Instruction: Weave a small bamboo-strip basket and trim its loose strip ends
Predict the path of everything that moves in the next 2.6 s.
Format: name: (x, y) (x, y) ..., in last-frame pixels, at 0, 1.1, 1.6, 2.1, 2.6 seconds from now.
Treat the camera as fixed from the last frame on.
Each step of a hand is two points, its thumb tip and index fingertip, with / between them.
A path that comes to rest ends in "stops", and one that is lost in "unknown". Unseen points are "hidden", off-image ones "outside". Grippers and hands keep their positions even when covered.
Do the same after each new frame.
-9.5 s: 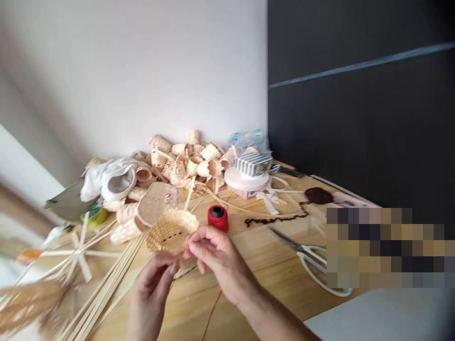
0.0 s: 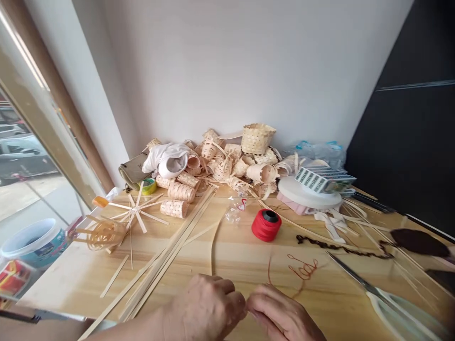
red thread spool: (266, 225) (266, 225) (266, 225) (265, 222) (280, 215)
left hand: (242, 312)/(234, 317) (272, 264)/(267, 258) (244, 251)/(238, 257) (239, 246)/(241, 235) (284, 230)/(261, 199)
right hand: (254, 300)/(249, 318) (298, 275)/(290, 279) (274, 250)/(272, 246) (265, 225)/(272, 204) (312, 216)/(295, 202)

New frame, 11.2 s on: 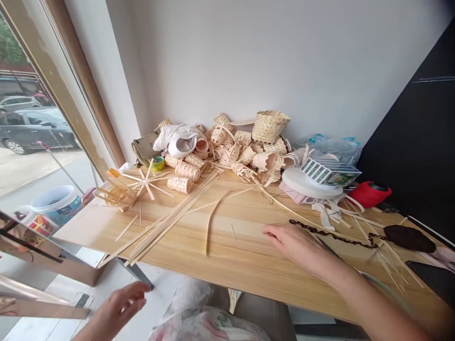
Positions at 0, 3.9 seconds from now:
beige quilted handbag: (146, 148) (264, 240)
sewing needle: (233, 231) (414, 290)
left hand: (147, 300)/(150, 299) (207, 194)/(201, 190)
right hand: (268, 235)/(262, 242) (447, 314)/(443, 318)

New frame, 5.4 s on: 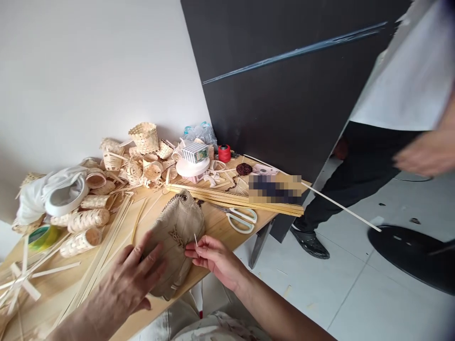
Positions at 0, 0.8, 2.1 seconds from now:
beige quilted handbag: (174, 242) hidden (191, 243)
right hand: (195, 249)/(199, 250) (188, 261)/(191, 271) (209, 203)/(205, 203)

